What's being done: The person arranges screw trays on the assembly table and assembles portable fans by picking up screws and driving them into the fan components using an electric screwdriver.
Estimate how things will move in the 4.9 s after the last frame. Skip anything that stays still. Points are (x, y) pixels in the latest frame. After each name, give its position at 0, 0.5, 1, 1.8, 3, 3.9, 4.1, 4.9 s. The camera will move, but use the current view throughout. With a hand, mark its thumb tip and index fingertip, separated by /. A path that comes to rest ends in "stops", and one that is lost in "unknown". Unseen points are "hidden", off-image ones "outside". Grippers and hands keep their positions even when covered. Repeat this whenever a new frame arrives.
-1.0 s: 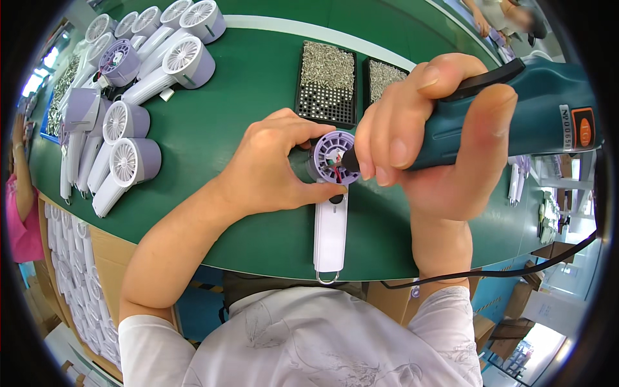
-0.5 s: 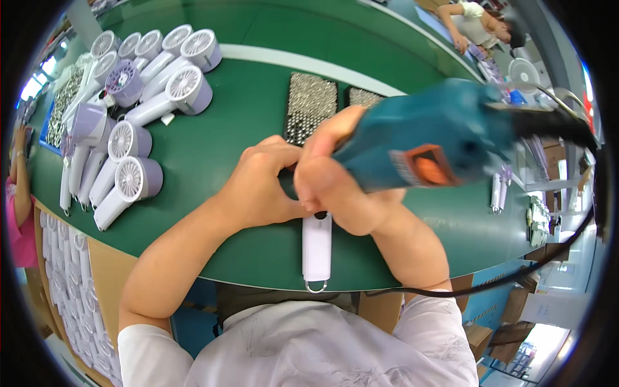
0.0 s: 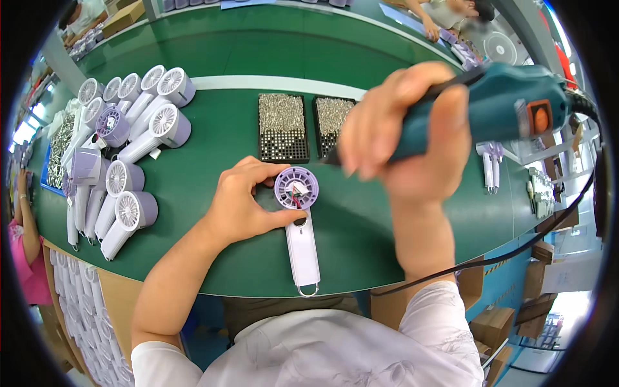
teal electric screwdriver: (464, 114) (410, 91) (404, 93) (422, 110) (412, 133) (418, 155) (419, 156) (423, 145)
left hand: (298, 212)/(289, 172) (301, 213)/(295, 167) (301, 213)/(294, 166) (306, 212)/(286, 169) (308, 213)/(291, 166) (294, 184)/(290, 172) (293, 182)/(293, 176) (307, 208)/(301, 149)
right hand: (441, 100)/(388, 89) (378, 78)/(369, 88) (368, 80)/(363, 96) (428, 84)/(382, 81) (415, 117)/(360, 107) (470, 145)/(393, 127) (470, 150)/(393, 130) (459, 127)/(386, 108)

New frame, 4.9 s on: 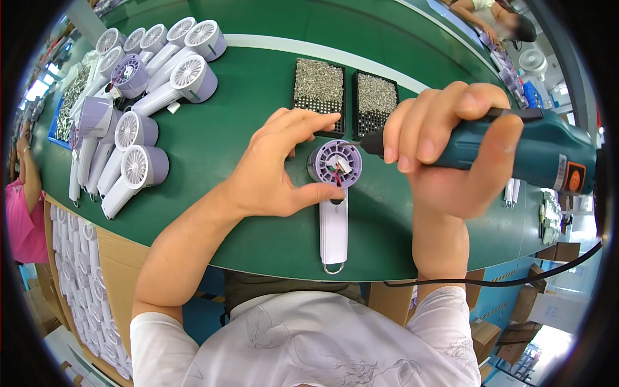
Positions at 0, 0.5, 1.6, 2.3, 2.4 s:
teal electric screwdriver: (493, 147) (480, 123) (417, 71) (421, 55) (420, 55)
left hand: (335, 188)/(339, 122) (330, 188)/(330, 136) (333, 189)/(325, 134) (331, 191)/(345, 159) (331, 190)/(344, 159)
right hand: (525, 138)/(467, 97) (459, 102)/(416, 83) (336, 74)/(342, 89) (388, 33)/(373, 40) (386, 33)/(371, 40)

